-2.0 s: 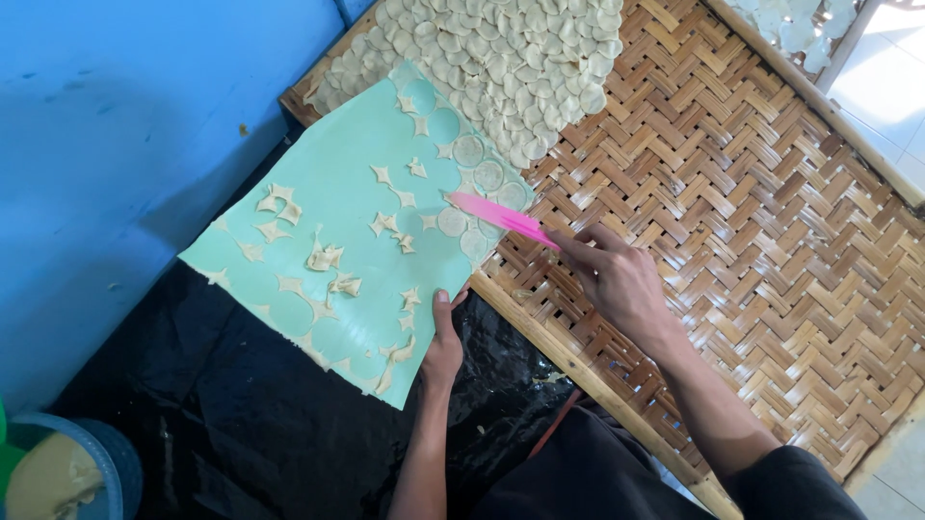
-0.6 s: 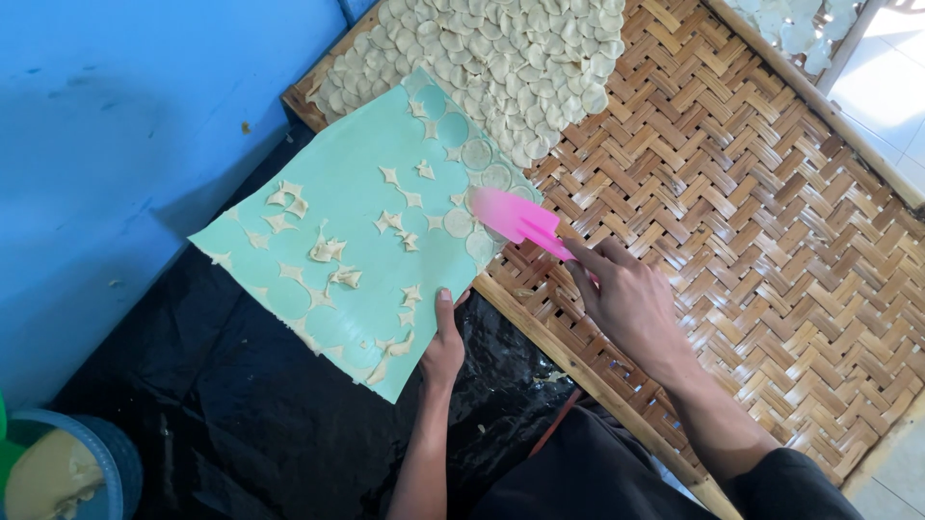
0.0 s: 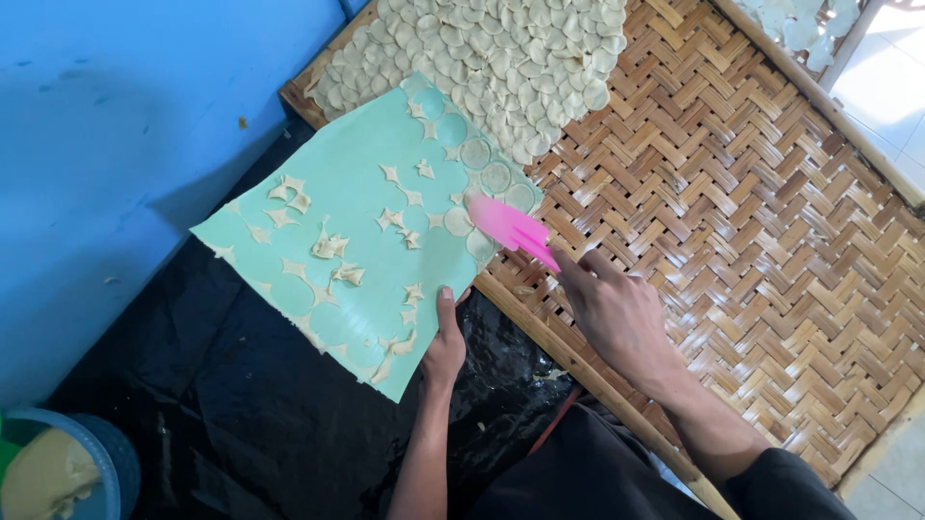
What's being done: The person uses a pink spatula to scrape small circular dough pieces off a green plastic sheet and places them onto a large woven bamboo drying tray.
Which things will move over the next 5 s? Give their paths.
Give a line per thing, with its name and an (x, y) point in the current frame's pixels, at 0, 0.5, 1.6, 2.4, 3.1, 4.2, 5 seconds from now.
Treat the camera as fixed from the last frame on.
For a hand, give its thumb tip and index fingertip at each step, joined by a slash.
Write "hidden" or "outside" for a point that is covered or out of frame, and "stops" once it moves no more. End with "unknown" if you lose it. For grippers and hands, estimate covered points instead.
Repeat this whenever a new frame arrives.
green plastic sheet: (369, 234) (370, 235) (371, 230) (422, 221) (392, 229) (399, 237) (398, 234)
pink spatula: (520, 231) (521, 227) (634, 114) (671, 54) (587, 184) (569, 188) (567, 187)
round dough piece: (480, 207) (477, 205) (602, 68) (624, 27) stops
round dough piece: (476, 153) (476, 153) (476, 153) (476, 153) (476, 153) (476, 153) (519, 163)
left hand: (446, 289)/(442, 269) (447, 290)/(436, 266) (437, 292)/(436, 268) (460, 290)/(460, 273) (455, 293)/(448, 273) (461, 295)/(465, 281) (459, 293)/(458, 278)
right hand: (562, 280)/(553, 251) (561, 266)/(558, 244) (652, 183)/(646, 165) (685, 103)/(688, 86) (623, 242)/(623, 214) (595, 238)/(596, 211) (597, 238)/(595, 212)

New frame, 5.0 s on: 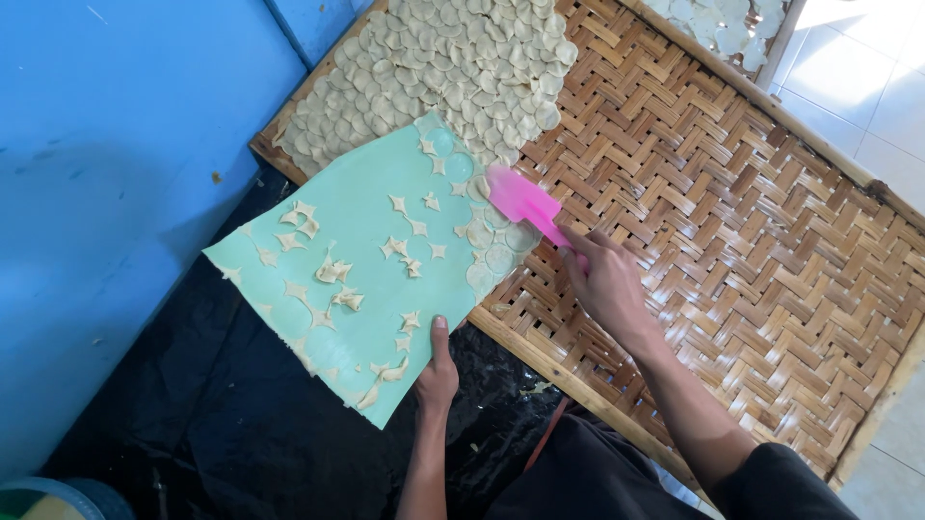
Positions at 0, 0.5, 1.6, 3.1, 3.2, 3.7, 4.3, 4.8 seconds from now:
pink spatula: (532, 205) (532, 201) (517, 208) (425, 150) (426, 141) (460, 152) (485, 122) (500, 124)
round dough piece: (483, 188) (481, 181) (469, 184) (467, 188) (467, 188) (478, 194) (487, 194) (503, 190)
right hand: (566, 250)/(562, 226) (572, 248)/(568, 232) (559, 250)/(552, 235) (492, 184)/(480, 169) (491, 184)/(487, 174) (499, 198)/(496, 188) (498, 192)/(502, 185) (521, 192)/(515, 176)

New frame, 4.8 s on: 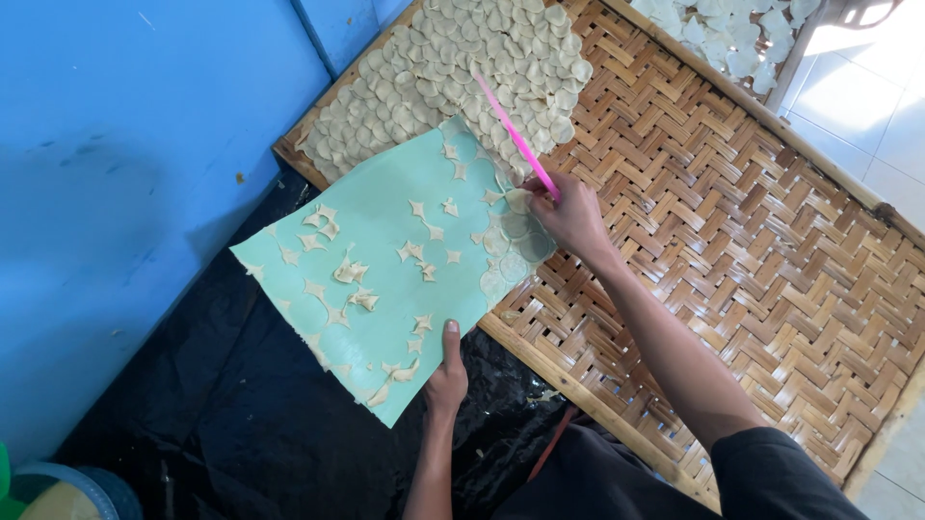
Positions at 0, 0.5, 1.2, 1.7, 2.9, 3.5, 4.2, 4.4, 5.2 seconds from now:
green plastic sheet: (392, 269) (390, 268) (407, 258) (403, 260) (398, 267) (400, 264) (392, 260) (390, 263) (434, 223)
pink spatula: (515, 134) (536, 141) (410, 254) (410, 242) (580, 19) outside (579, 72) (579, 151) (604, 235)
round dough piece: (516, 199) (545, 200) (469, 295) (467, 283) (583, 87) (588, 37) hidden hidden hidden
left hand: (451, 326)/(444, 309) (450, 325)/(438, 306) (465, 329)/(463, 315) (457, 322)/(451, 307) (457, 321)/(436, 305) (457, 315)/(445, 303) (447, 315)/(458, 306) (449, 316)/(462, 304) (464, 305)/(473, 290)
right hand: (534, 201)/(528, 186) (560, 201)/(558, 192) (469, 296)/(466, 289) (466, 280)/(463, 269) (592, 87)/(591, 79) (592, 36)/(595, 24) (578, 114)/(581, 116) (587, 202)/(576, 198) (638, 288)/(610, 276)

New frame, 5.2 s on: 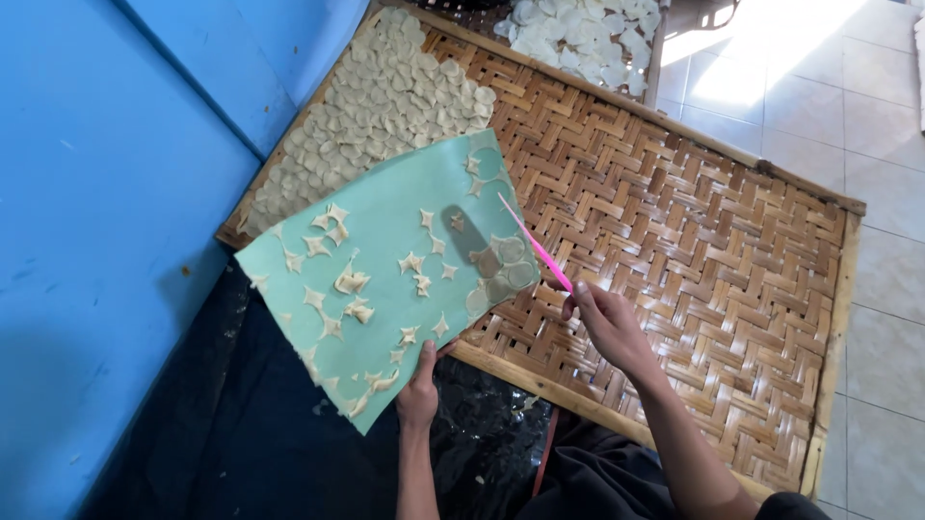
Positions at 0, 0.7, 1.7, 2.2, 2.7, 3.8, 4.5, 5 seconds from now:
green plastic sheet: (384, 272) (365, 285) (362, 288) stops
pink spatula: (536, 246) (555, 255) (540, 258) (541, 255) (535, 257) (533, 256) (532, 254) (526, 254)
round dough piece: (510, 250) (510, 250) (510, 250) (510, 250) (510, 250) (510, 250) (510, 250) (484, 242)
left hand: (429, 342)/(435, 326) (415, 348)/(421, 331) (423, 347)/(426, 331) (422, 347)/(431, 332) (422, 345)/(422, 327) stops
right hand: (577, 283)/(553, 281) (591, 306)/(595, 282) (574, 303)/(569, 281) (576, 301)/(572, 279) (569, 302)/(564, 278) (567, 299)/(563, 276) (571, 297)/(565, 275) (561, 295)/(557, 274)

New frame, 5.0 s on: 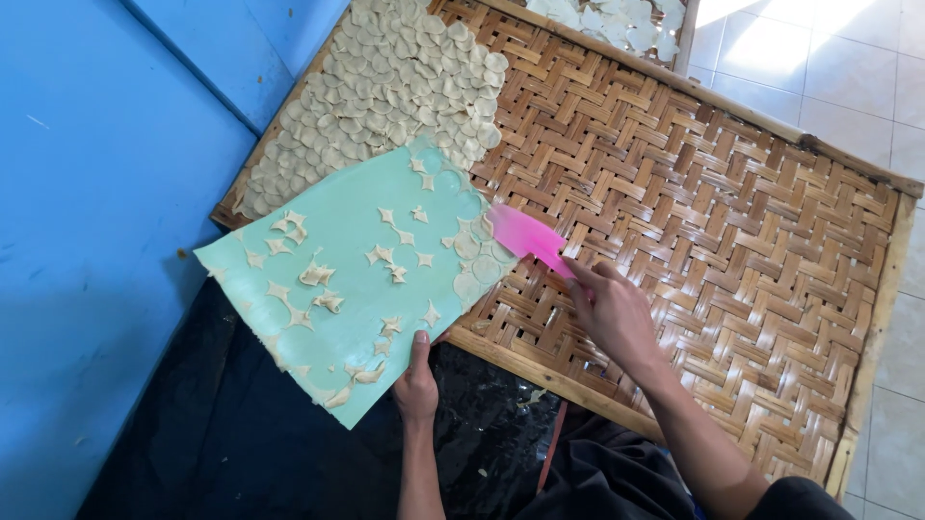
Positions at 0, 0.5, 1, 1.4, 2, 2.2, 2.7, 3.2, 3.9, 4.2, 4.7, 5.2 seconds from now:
green plastic sheet: (360, 274) (369, 272) (375, 271) (384, 274) (389, 275) (389, 275) (382, 269) (353, 279) stops
pink spatula: (535, 240) (530, 240) (538, 146) (514, 56) (462, 32) (466, 25) (475, 56) (547, 240) (545, 254) (548, 251) stops
round dough piece: (484, 228) (486, 218) (490, 122) (471, 39) (423, 19) (423, 20) hidden hidden hidden hidden hidden hidden
right hand: (570, 283)/(567, 261) (585, 281)/(573, 274) (575, 193)/(568, 177) (542, 93)/(545, 79) (487, 52)/(485, 44) (491, 52)/(489, 38) (520, 101)/(510, 74) (588, 282)/(582, 256) (593, 297)/(583, 271) (595, 294)/(586, 272) (601, 289)/(587, 261) (606, 287)/(593, 263)

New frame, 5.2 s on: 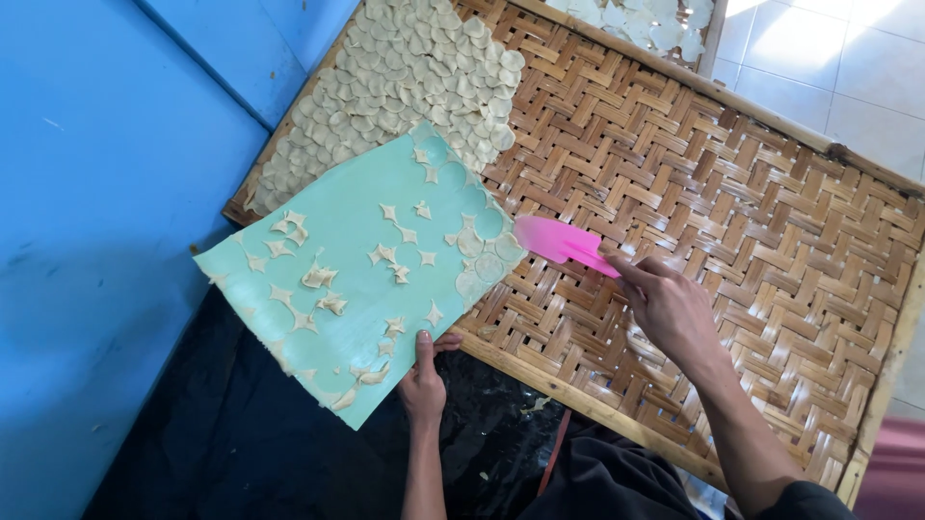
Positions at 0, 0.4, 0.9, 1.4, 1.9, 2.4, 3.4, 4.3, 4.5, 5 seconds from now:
pink spatula: (567, 244) (551, 253) (565, 255) (486, 295) (497, 251) (508, 16) (480, 54) (549, 270) (548, 272) (539, 269)
round dough piece: (507, 248) (503, 245) (519, 229) (420, 313) (436, 254) outside hidden hidden hidden hidden
right hand: (619, 283)/(607, 259) (603, 290)/(593, 270) (617, 284)/(600, 278) (551, 310)/(529, 295) (560, 287)/(541, 270) (536, 60)/(538, 40) (532, 104)/(521, 77) (598, 312)/(591, 287) (596, 316)/(590, 290) (585, 314)/(579, 287)

